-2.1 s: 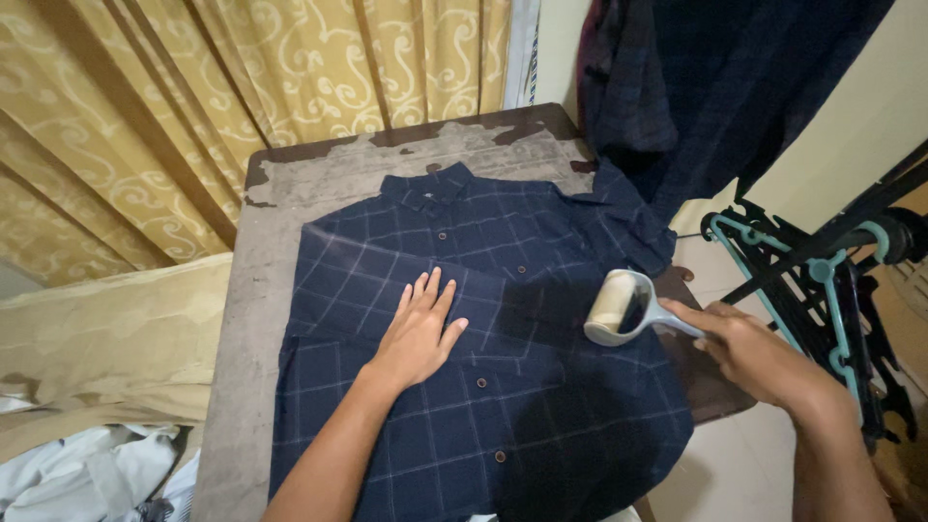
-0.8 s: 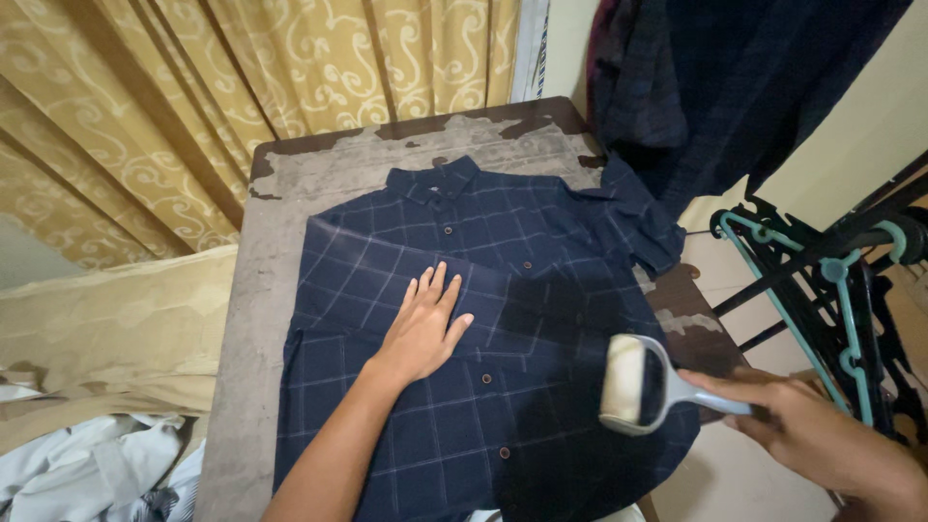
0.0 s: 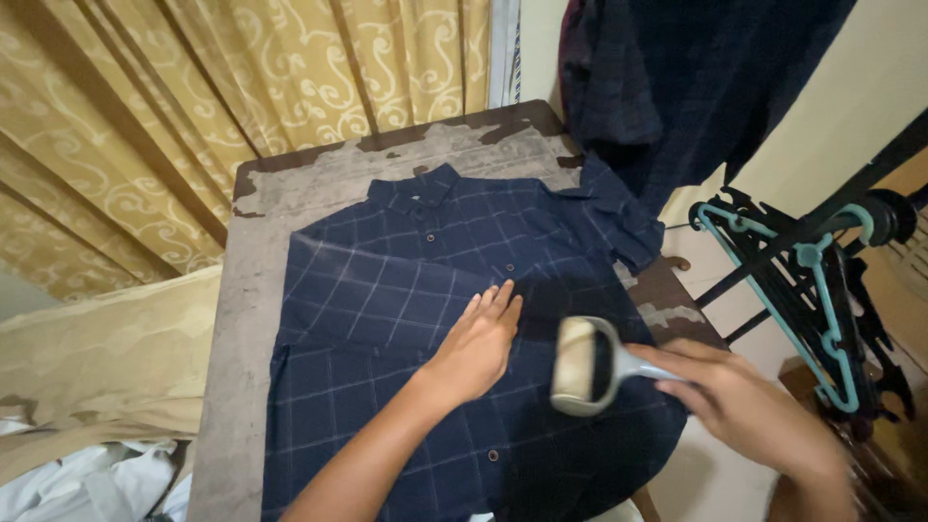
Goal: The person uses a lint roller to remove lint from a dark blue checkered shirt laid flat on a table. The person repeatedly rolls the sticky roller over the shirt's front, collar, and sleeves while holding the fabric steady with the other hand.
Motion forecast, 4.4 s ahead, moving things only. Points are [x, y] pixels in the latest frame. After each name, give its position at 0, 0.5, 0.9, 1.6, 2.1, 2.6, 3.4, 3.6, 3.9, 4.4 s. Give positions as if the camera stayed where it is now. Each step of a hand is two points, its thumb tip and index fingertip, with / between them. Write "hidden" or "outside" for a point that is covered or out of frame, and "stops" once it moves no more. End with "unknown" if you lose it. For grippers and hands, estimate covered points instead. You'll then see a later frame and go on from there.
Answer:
lint roller with gray-blue handle: [596, 365] [596, 364] [655, 378] [610, 360] [610, 357] [640, 367] [602, 358] [659, 373] [616, 360] [584, 354]
left hand: [508, 330]/[515, 295] [524, 341]/[514, 297] [528, 342]/[517, 296] [517, 336]/[514, 296] [511, 330]/[510, 295] [513, 333]/[512, 297] [504, 330]/[512, 296] [507, 332]/[512, 300] [496, 321]/[508, 291] [498, 318]/[508, 293]
right hand: [658, 389]/[622, 345] [653, 392]/[622, 347] [713, 405]/[678, 354] [663, 392]/[628, 339] [662, 383]/[632, 337] [693, 396]/[662, 351] [656, 389]/[623, 344] [711, 406]/[683, 360] [667, 393]/[636, 344] [639, 383]/[605, 338]

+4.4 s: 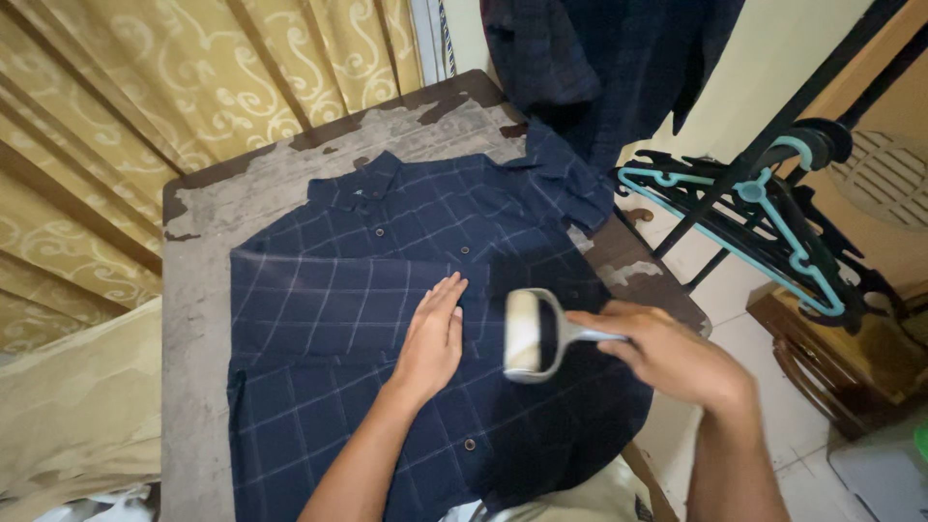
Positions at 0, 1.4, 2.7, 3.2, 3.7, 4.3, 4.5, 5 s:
lint roller with gray-blue handle: [544, 335] [570, 258] [441, 212] stops
left hand: [456, 310]/[463, 282] [472, 321]/[467, 289] [435, 311]/[423, 280] [441, 318]/[427, 284] [443, 320]/[432, 285] [438, 317]/[427, 271] [415, 295]/[405, 257] [366, 324]/[359, 291]
right hand: [603, 354]/[564, 313] [628, 274]/[603, 243] [472, 239]/[468, 206] [504, 270]/[513, 220] [524, 297]/[541, 278] [505, 329]/[513, 300] [458, 342]/[455, 307] [351, 477]/[323, 408]

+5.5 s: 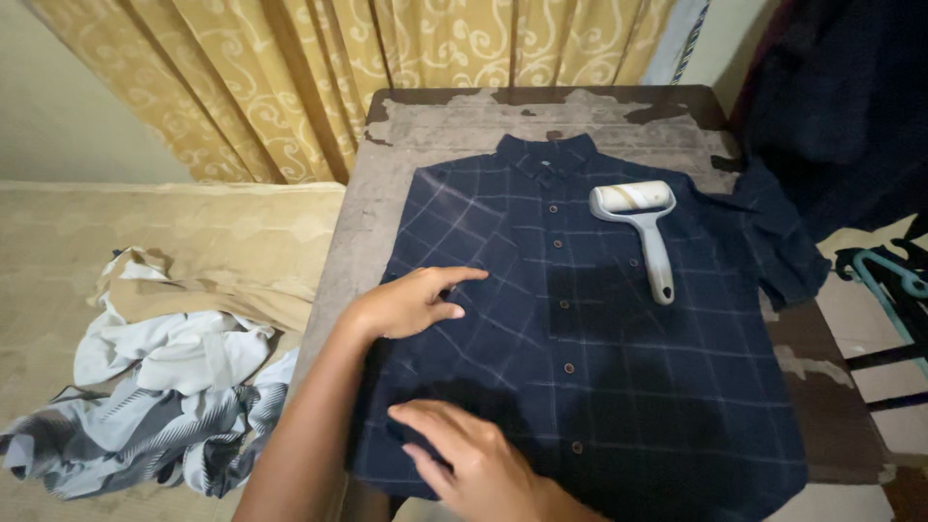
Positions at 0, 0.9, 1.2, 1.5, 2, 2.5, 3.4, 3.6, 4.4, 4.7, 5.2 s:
lint roller with gray-blue handle: [638, 212] [638, 212] [636, 203] [633, 202] [614, 245] [595, 176] [593, 171] [595, 177] [595, 177] [616, 222] [592, 177]
dark blue checkered shirt: [568, 325] [544, 328] stops
left hand: [460, 316]/[485, 273] [499, 249]/[515, 237] [557, 243]/[569, 217] [563, 234]/[566, 206] [551, 212]/[552, 190] [540, 209]/[548, 178] [538, 204]/[541, 174] stops
right hand: [410, 449]/[396, 408] [579, 294]/[588, 254] [625, 256]/[649, 207] [632, 245]/[649, 206] [628, 287]/[622, 252] [598, 218]/[608, 193] [593, 218]/[604, 186] [595, 223]/[608, 191] [596, 227]/[607, 191] [622, 263]/[622, 229] [595, 228]/[605, 190]

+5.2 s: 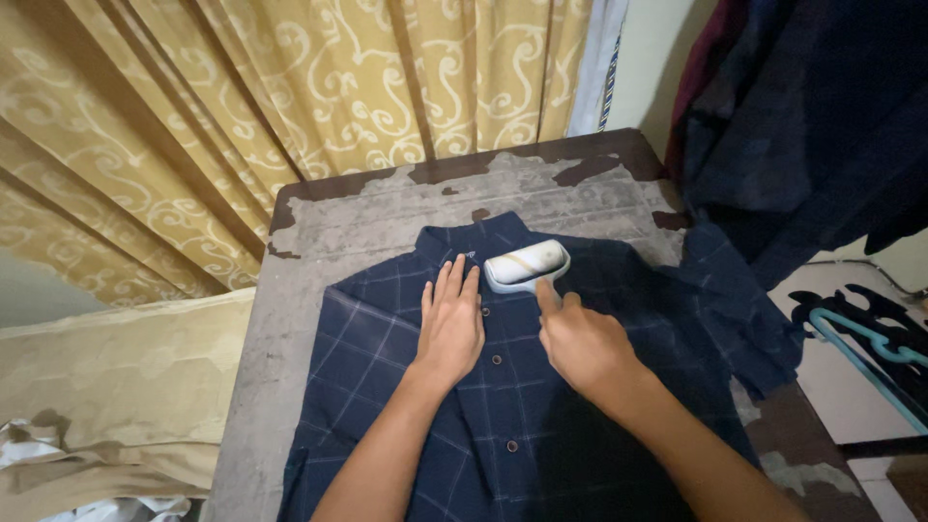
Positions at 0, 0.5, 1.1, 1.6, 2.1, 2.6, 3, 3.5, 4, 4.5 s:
lint roller with gray-blue handle: [529, 270] [557, 322] [550, 303] [537, 258] [568, 293] [558, 247] [572, 258] [571, 259] [579, 276] [582, 291]
left hand: [474, 302]/[473, 268] [478, 301]/[475, 269] [486, 300]/[484, 270] [487, 300]/[481, 270] [489, 301]/[483, 269] [489, 302]/[481, 270] [491, 303]/[483, 269] [501, 315]/[498, 278] [504, 316]/[501, 283] [525, 343]/[520, 298]
right hand: [544, 328]/[547, 281] [571, 375]/[568, 328] [565, 363]/[565, 312] [557, 309]/[559, 266] [585, 334]/[585, 297] [573, 293]/[576, 254] [583, 301]/[590, 267] [578, 309]/[588, 279] [584, 329]/[592, 285] [588, 349]/[596, 307]

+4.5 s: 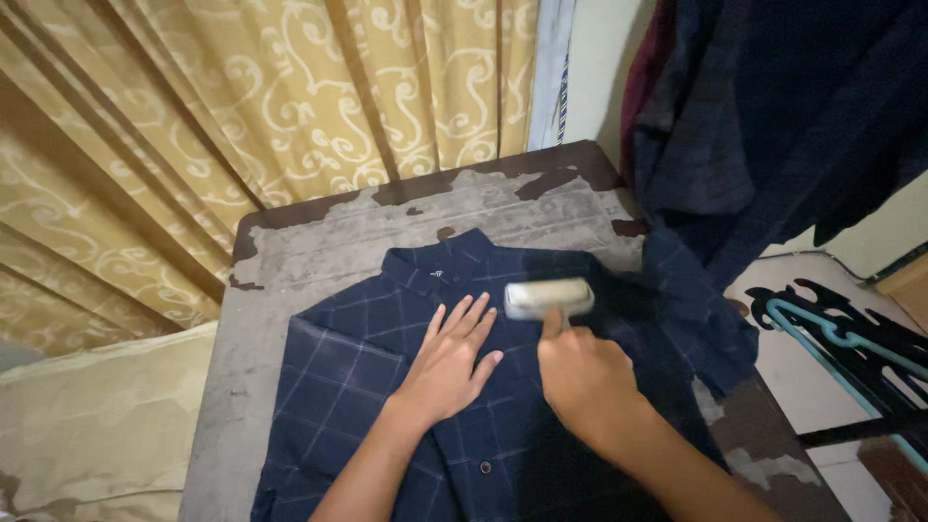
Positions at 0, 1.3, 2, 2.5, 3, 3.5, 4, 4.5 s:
lint roller with gray-blue handle: [550, 300] [558, 272] [569, 302] [560, 258] [568, 295] [565, 276] stops
left hand: [498, 356]/[490, 310] [501, 354]/[491, 309] [519, 369]/[507, 316] [518, 369]/[505, 316] [517, 366]/[504, 312] stops
right hand: [559, 357]/[565, 315] [568, 328]/[571, 278] [564, 354]/[582, 322] [565, 318]/[572, 266] [573, 335]/[581, 299] [573, 325]/[581, 282] [586, 327]/[587, 302] [583, 325]/[584, 291]

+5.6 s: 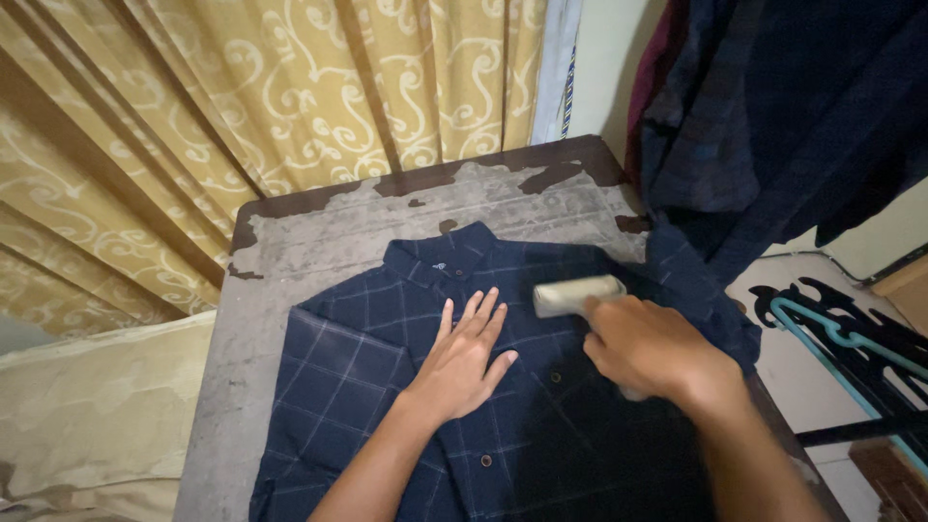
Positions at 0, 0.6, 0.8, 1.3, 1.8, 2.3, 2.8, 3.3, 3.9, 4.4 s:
lint roller with gray-blue handle: [580, 297] [562, 244] [568, 256] [574, 286] [556, 248] [546, 291] [528, 255] [535, 257] [545, 281] [525, 258]
right hand: [596, 336]/[604, 328] [570, 295]/[577, 253] [580, 306]/[582, 265] [595, 327]/[593, 310] [573, 296]/[570, 255] [572, 332]/[563, 300] [542, 307]/[540, 264] [540, 302]/[544, 265] [555, 327]/[559, 297] [537, 311]/[537, 270]

